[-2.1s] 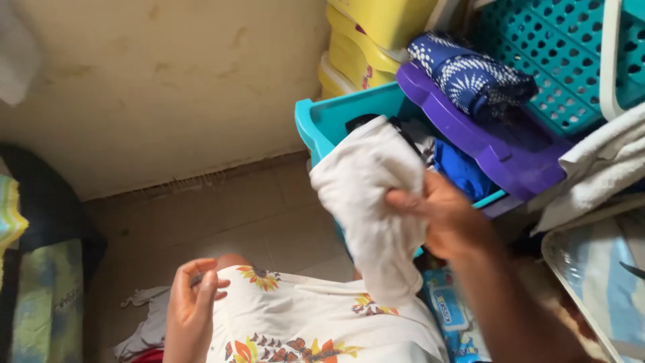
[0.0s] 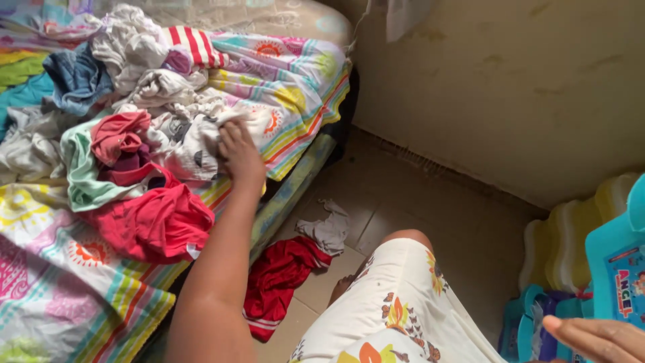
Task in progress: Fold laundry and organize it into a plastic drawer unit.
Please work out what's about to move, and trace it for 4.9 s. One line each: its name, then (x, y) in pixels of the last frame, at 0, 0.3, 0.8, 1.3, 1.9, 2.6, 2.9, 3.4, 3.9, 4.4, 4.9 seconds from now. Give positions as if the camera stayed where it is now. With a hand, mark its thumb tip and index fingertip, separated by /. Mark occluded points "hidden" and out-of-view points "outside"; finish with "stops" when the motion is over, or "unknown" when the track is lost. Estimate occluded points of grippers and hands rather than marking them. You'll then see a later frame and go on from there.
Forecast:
cream baby tank top: (234, 121) (221, 113) (342, 29) (478, 260) (451, 265) (510, 289) (431, 264) (419, 282) (397, 280) (405, 272) (471, 255)
left hand: (247, 142)/(235, 120) (206, 85)/(197, 88) (317, 20)/(314, 10) (428, 226)/(431, 207) (392, 222)/(391, 214) (420, 193)/(419, 186) (387, 211)/(383, 207) (352, 286)/(358, 277) (350, 253)/(347, 264) (355, 225)/(360, 232) (411, 214)/(416, 223)
right hand: (556, 352)/(553, 334) outside/(575, 344) (529, 359)/(516, 337) (474, 287)/(476, 276) (471, 285)/(467, 275) (548, 252)/(545, 234) (461, 246)/(458, 238) (451, 325)/(439, 313) (436, 274)/(429, 273) (449, 276)/(441, 273) (485, 254)/(478, 252)

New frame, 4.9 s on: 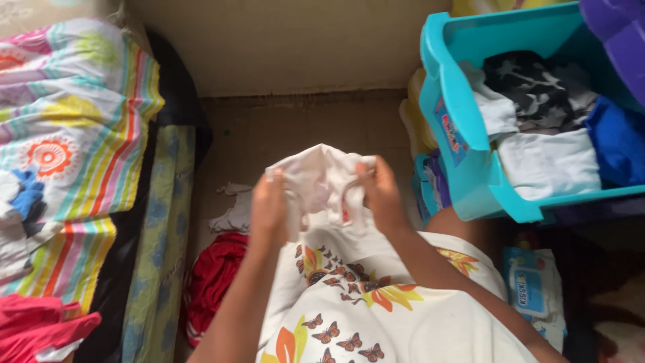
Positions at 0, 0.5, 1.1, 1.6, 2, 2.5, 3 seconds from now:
cream baby tank top: (322, 189) (370, 195) outside (553, 125) (604, 161) outside outside
black and grey patterned garment: (527, 91) (527, 91) (527, 91) (527, 91) (527, 91) (527, 91) (568, 99)
left hand: (277, 172)/(291, 175) (324, 186)/(333, 178) (490, 183)/(500, 158) (527, 97)/(528, 100) (579, 155)/(570, 161) (588, 111)/(570, 98) (495, 140)/(503, 83)
right hand: (358, 169)/(354, 170) (364, 201)/(374, 172) (547, 180)/(540, 151) (613, 162)/(614, 154) (632, 180)/(630, 172) stops

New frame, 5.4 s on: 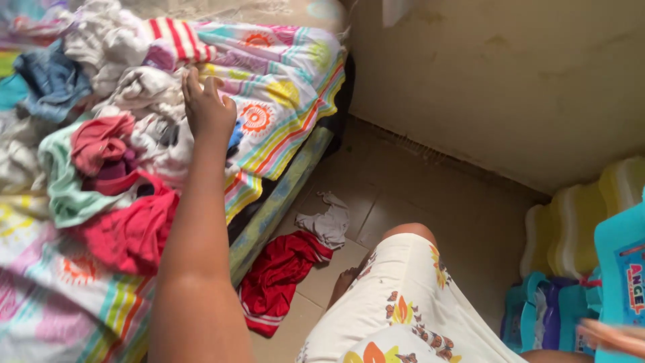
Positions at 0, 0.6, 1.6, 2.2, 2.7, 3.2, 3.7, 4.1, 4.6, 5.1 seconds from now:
red and white striped baby shirt: (179, 40) (184, 36) (372, 71) (524, 217) (422, 302) (405, 300) (498, 224) (488, 260) (557, 244) (541, 264)
left hand: (223, 96)/(218, 84) (208, 66)/(199, 58) outside (427, 186)/(444, 147) (325, 294)/(335, 294) (358, 267)/(350, 269) (404, 177)/(406, 171) (423, 178)/(415, 187) (511, 251)/(512, 209) (467, 237)/(478, 216)

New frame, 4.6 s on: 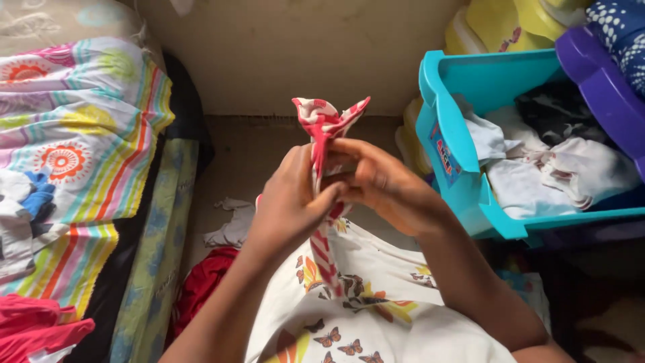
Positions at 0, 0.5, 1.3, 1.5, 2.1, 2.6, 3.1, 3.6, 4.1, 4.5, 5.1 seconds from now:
red and white striped baby shirt: (324, 171) (341, 190) (361, 199) (376, 186) (375, 192) (371, 197) (354, 201) (347, 218) (361, 219) (398, 216) (521, 104)
left hand: (339, 186)/(326, 149) (304, 192)/(309, 168) (318, 155)/(360, 156) (333, 165)/(365, 153) (325, 217)/(361, 187) (337, 221)/(358, 199) (306, 195)/(321, 185) (325, 207)/(300, 168) (304, 206)/(301, 189) (319, 211)/(296, 172) (281, 214)/(285, 203)
right hand: (371, 160)/(335, 146) (384, 166)/(379, 134) (389, 153)/(402, 130) (379, 165)/(393, 144) (391, 133)/(395, 133) (382, 161)/(379, 141) (375, 200)/(377, 161) (374, 230)/(364, 190) (358, 278)/(361, 187) (362, 256)/(357, 212) (535, 109)/(536, 71)

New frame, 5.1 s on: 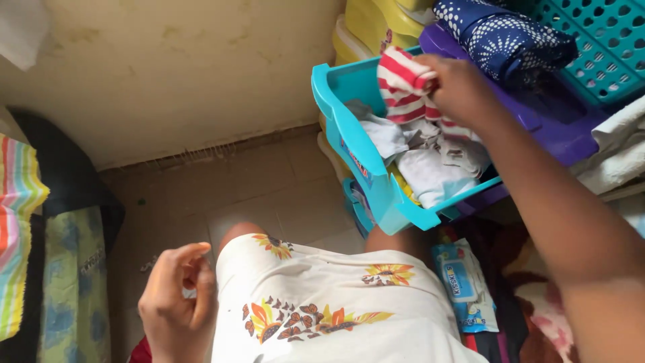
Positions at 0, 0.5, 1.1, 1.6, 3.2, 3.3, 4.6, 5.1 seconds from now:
red and white striped baby shirt: (411, 91) (397, 100) hidden hidden (411, 104) stops
white garment with black spots: outside outside outside outside outside outside (267, 230) (281, 221)
left hand: (200, 262)/(200, 249) (250, 283)/(252, 262) (233, 274)/(230, 263) (0, 323)/outside outside outside (227, 312)/(226, 274) (253, 255)/(260, 248)
right hand: (423, 93)/(414, 59) (398, 135)/(391, 104) (338, 165)/(313, 134) (286, 261)/(267, 243) (287, 259)/(269, 244) (260, 254)/(246, 222) (306, 185)/(297, 180) (321, 177)/(304, 173)

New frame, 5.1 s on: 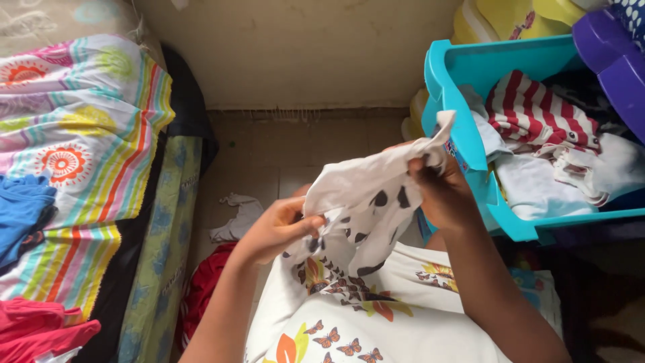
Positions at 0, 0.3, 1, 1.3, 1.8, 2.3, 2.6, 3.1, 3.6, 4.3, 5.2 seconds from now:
white garment with black spots: (365, 202) (354, 191) (336, 220) (330, 226) (335, 215) (344, 216) (343, 216) (340, 214) (344, 210) (344, 206) (346, 214)
left hand: (322, 226)/(328, 222) (295, 169)/(306, 175) (337, 177)/(330, 179) (335, 194)/(331, 190) (332, 189)/(328, 185) (337, 188)/(333, 185) (338, 192)/(338, 190) (327, 187)/(330, 186) (330, 189)/(330, 187) (333, 194)/(328, 193) (345, 197)/(338, 187)
right hand: (414, 169)/(395, 160) (401, 153)/(403, 141) (340, 202)/(332, 190) (343, 202)/(341, 196) (341, 198)/(341, 191) (347, 204)/(339, 190) (344, 206)/(345, 197) (348, 205)/(346, 195) (350, 208)/(352, 193) (345, 212)/(354, 203) (351, 206)/(348, 203)

